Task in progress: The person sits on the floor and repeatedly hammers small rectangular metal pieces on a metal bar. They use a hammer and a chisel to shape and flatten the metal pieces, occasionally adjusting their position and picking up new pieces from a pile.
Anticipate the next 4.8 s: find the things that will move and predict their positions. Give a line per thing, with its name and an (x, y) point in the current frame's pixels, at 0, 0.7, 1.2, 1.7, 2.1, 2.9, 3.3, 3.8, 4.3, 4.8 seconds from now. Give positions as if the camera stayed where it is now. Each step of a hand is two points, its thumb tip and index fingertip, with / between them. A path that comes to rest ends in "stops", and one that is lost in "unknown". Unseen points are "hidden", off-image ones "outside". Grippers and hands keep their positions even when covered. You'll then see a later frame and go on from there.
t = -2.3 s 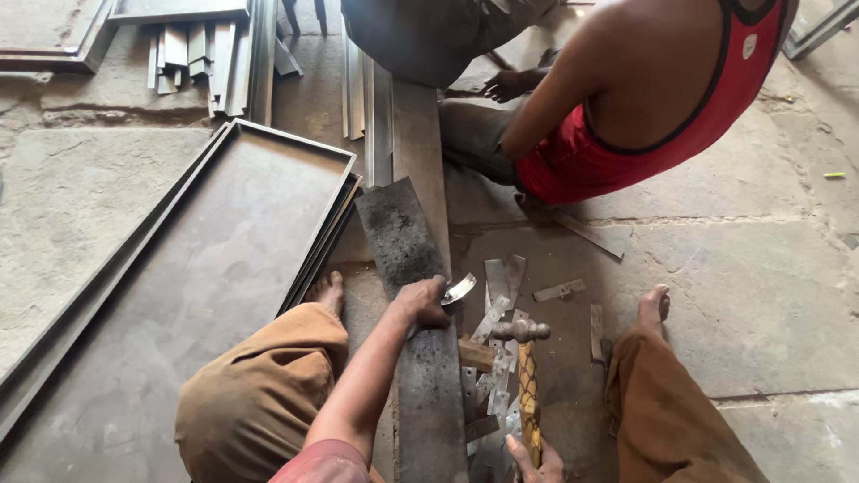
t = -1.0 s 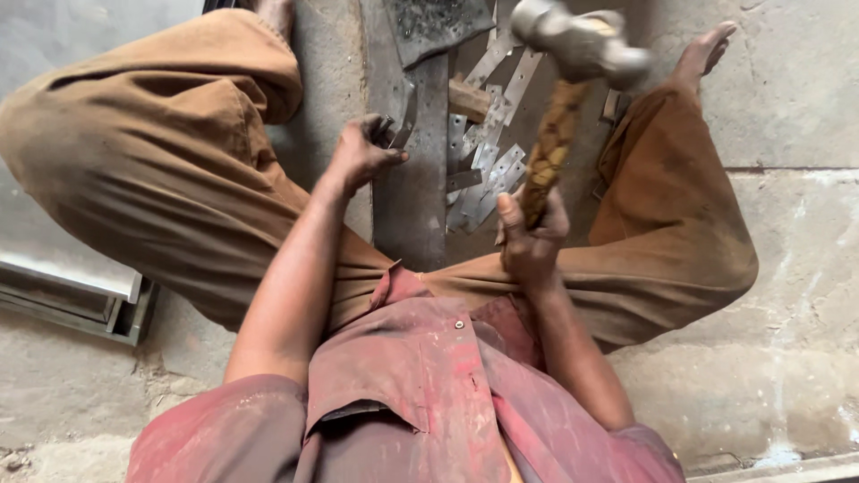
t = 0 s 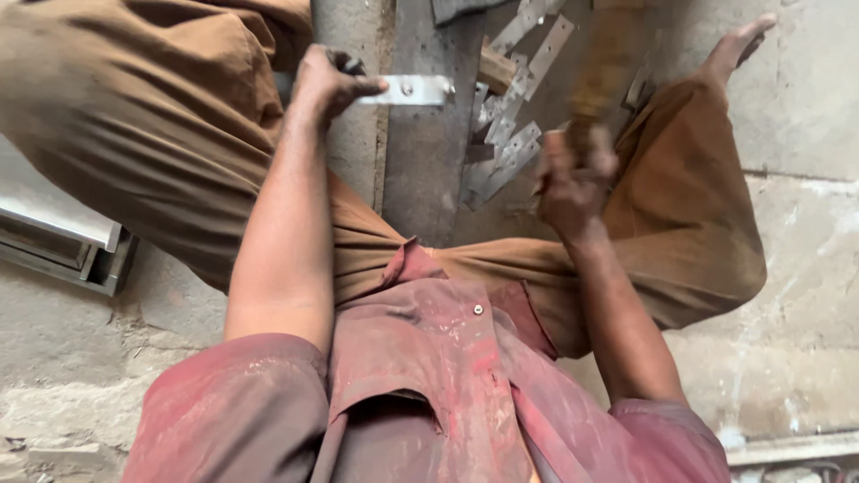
ball-peen hammer with patterned yellow handle: (600, 67) (489, 108) (497, 94) (469, 107) (504, 98) (454, 114) (485, 229) (469, 241) stops
small shiny metal strip with holes: (403, 90) (390, 73) (393, 66) (412, 69) (408, 66) (413, 71) (405, 33) (456, 19) (461, 3) (453, 29)
short steel punch: (352, 64) (333, 50) (336, 47) (357, 52) (350, 43) (352, 51) (337, 13) (460, 93) (463, 64) outside
left hand: (381, 84)/(346, 68) (366, 70)/(321, 43) (367, 64)/(340, 53) (381, 63)/(357, 51) (376, 59)/(352, 46) (375, 64)/(347, 51) (358, 15)/(347, 25) (453, 114)/(467, 74) (475, 69)/(463, 50) outside/(452, 1)
right hand: (548, 136)/(553, 141) (500, 169)/(511, 162) (499, 151)/(515, 153) (487, 165)/(508, 158) (506, 157)/(521, 148) (476, 163)/(499, 151) (493, 257)/(501, 273) (480, 268)/(491, 283) (478, 270)/(491, 286) (474, 279)/(486, 282)

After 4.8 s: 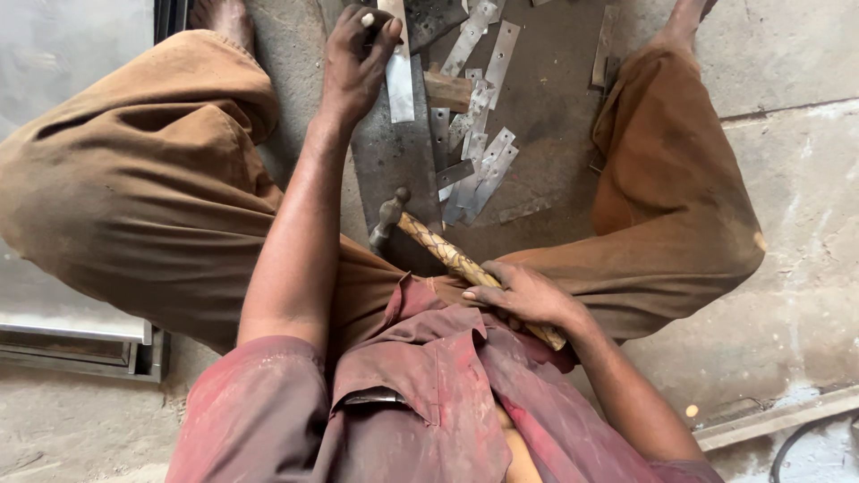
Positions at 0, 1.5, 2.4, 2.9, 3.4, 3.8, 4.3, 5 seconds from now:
ball-peen hammer with patterned yellow handle: (456, 260) (666, 266) (491, 134) (500, 138) (485, 130) (452, 123) (452, 121) (517, 114)
small shiny metal strip with holes: (397, 60) (393, 68) (400, 42) (399, 28) (396, 62) (391, 83) (389, 100) (381, 109)
short steel punch: (366, 27) (398, 57) (365, 28) (361, 10) (376, 56) (387, 87) (350, 20) (384, 37)
left hand: (397, 30)/(392, 34) (407, 58)/(400, 55) (374, 34)/(360, 28) (375, 15)/(369, 3) (387, 94)/(363, 67) (405, 113)/(380, 91) (374, 18)/(373, 38) (398, 38)/(390, 31)
right hand: (466, 294)/(482, 293) (532, 207)/(529, 165) (477, 197)/(485, 200) (481, 201)/(489, 207) (471, 192)/(477, 198) (444, 166)/(456, 161) (444, 158)/(458, 179) (477, 189)/(485, 195)

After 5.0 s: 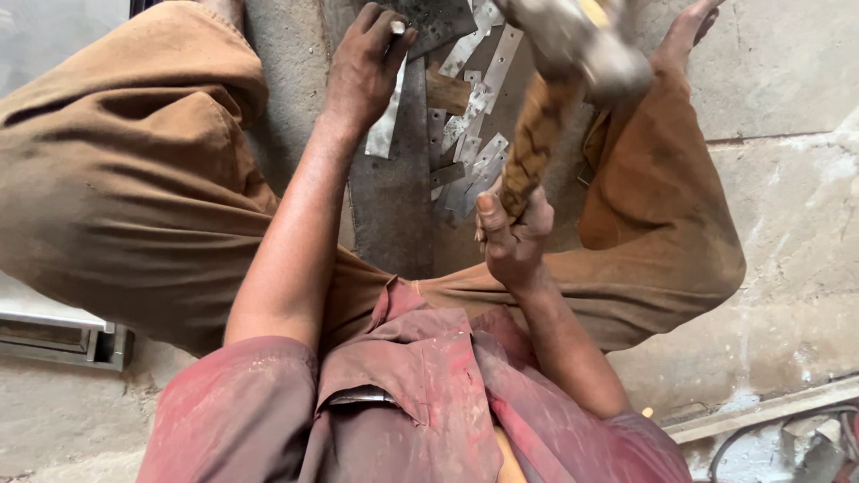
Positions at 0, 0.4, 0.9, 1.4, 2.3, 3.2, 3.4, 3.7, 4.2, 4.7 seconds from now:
ball-peen hammer with patterned yellow handle: (540, 127) (703, 200) (502, 149) (548, 142) (454, 245) (454, 267) (454, 267) (454, 267) (446, 275) (491, 160)
small shiny metal strip with holes: (387, 105) (383, 103) (383, 91) (387, 99) (391, 54) hidden hidden hidden hidden hidden
short steel punch: (396, 32) (397, 35) (338, 13) (389, 29) (378, 36) (336, 59) (336, 57) (353, 57) (340, 36) (373, 39)
dark pitted rectangular plate: (429, 20) (429, 20) (429, 20) (429, 20) (429, 20) (429, 20) outside (534, 61) (561, 118) (561, 118)
left hand: (411, 35)/(402, 26) (410, 41)/(401, 29) outside/(365, 16) (405, 29)/(397, 29) (388, 70)/(372, 42) (376, 64)/(360, 66) (373, 57)/(356, 61) (379, 65)/(361, 61) (367, 49)/(351, 37) (376, 42)/(368, 37)
right hand: (488, 197)/(493, 203) (588, 214)/(559, 186) (499, 210)/(498, 214) (509, 223)/(505, 227) (461, 268)/(475, 295) (477, 81)/(505, 75) (471, 57)/(475, 60) (597, 119)/(597, 121) (439, 292)/(448, 267) (460, 229)/(478, 216)

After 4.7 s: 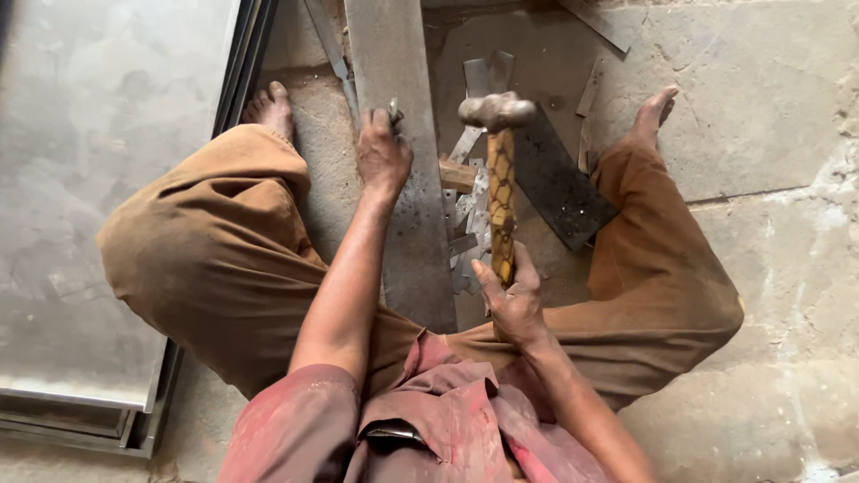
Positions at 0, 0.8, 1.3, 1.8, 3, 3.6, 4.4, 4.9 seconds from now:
ball-peen hammer with patterned yellow handle: (501, 188) (538, 67) (519, 97) (501, 120) (515, 117) (439, 140) (440, 144) (458, 197)
short steel punch: (395, 115) (356, 126) (354, 117) (354, 116) (361, 136) (357, 139) (355, 139) (358, 151)
left hand: (397, 118)/(390, 114) (399, 146)/(364, 134) (396, 143)/(368, 125) (395, 139)/(363, 121) (405, 150)/(360, 140) (398, 150)/(377, 146) (399, 152)/(383, 147) (390, 158)/(364, 158)
right hand: (475, 256)/(489, 245) (496, 164)/(494, 162) (492, 197)/(491, 192) (480, 187)/(478, 183) (496, 198)/(492, 204) (454, 197)/(465, 197) (450, 185)/(461, 191) (464, 239)/(467, 248)

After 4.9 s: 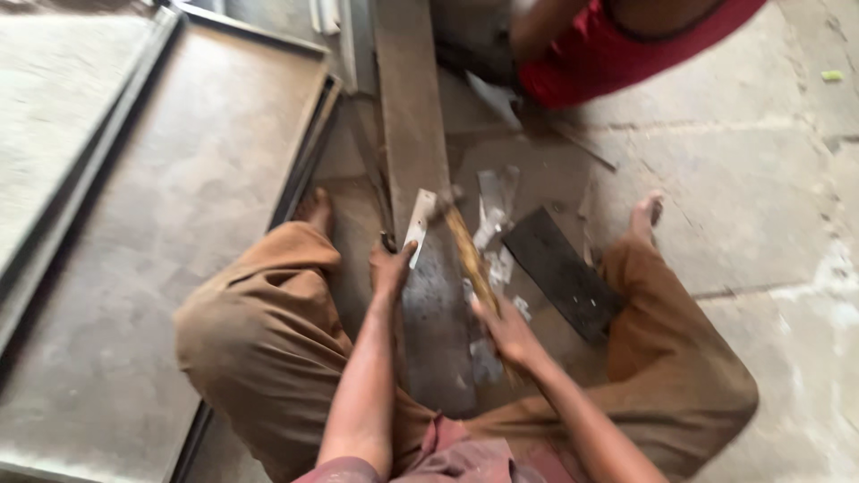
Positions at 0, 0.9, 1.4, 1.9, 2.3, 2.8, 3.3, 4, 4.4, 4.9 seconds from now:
ball-peen hammer with patterned yellow handle: (471, 268) (468, 387) stops
small shiny metal strip with holes: (419, 227) (487, 256) (540, 276) (530, 268) (534, 254) (555, 262) (544, 254) stops
short steel punch: (388, 241) (436, 245) (539, 227) (518, 215) (516, 212) (539, 214) (527, 217) (518, 215) (520, 217) (526, 214)
small thin nail: hidden hidden hidden hidden (536, 218) (591, 233) (561, 229) (552, 225) stops
left hand: (414, 246)/(392, 248) (464, 244)/(441, 254) (555, 239)/(536, 225) (535, 233)/(519, 225) (541, 224)/(525, 220) (577, 235)/(555, 228) (547, 238)/(540, 229) (544, 238)/(541, 224) (545, 235)/(541, 224) (543, 233)/(530, 227)
right hand: (480, 308)/(484, 318) (545, 344)/(566, 300) (544, 288)/(541, 287) (513, 289)/(526, 273) (518, 282)/(528, 270) (538, 277)/(557, 266) (527, 277)/(547, 259) (535, 279)/(557, 257) stops

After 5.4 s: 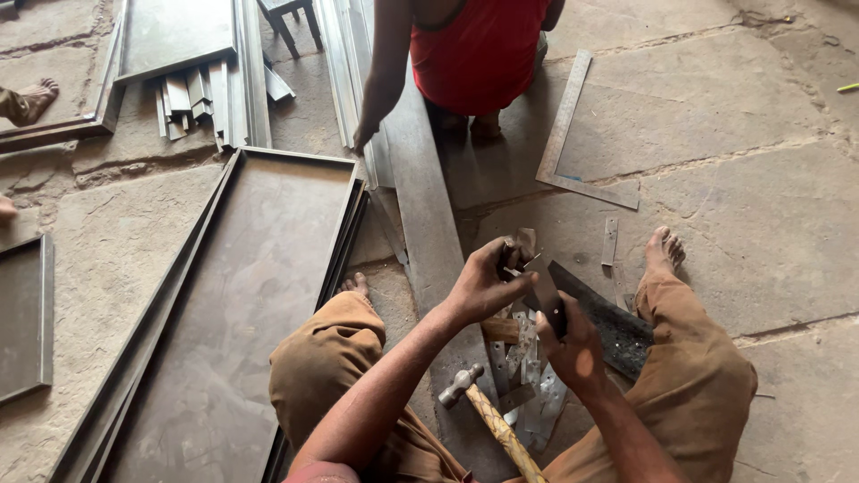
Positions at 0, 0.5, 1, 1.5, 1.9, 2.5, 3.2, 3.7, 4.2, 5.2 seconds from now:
small shiny metal strip with holes: (548, 295) (541, 299) (547, 303) (534, 301) (525, 301) (525, 297) (529, 330) hidden hidden hidden
short steel punch: (507, 258) (506, 257) (514, 260) (502, 255) (493, 254) (504, 254) (482, 236) (479, 241) (517, 257) hidden
small thin nail: (533, 259) (525, 264) (523, 264) (521, 264) (511, 263) (520, 262) hidden hidden hidden hidden
left hand: (531, 276)/(522, 263) (529, 277)/(516, 269) (533, 277)/(517, 270) (528, 275)/(510, 270) (515, 272)/(504, 266) (521, 276)/(510, 269) (505, 248)/(479, 252) (507, 251)/(482, 255) (531, 268)/(512, 278) (540, 328)/(523, 324)
right hand: (542, 315)/(550, 291) (530, 315)/(547, 293) (530, 320)/(543, 307) (515, 324)/(527, 315) (509, 327)/(523, 311) (505, 327)/(519, 290) (537, 349)/(545, 328) (528, 342)/(557, 291) (517, 327)/(538, 289) (531, 335)/(527, 319)

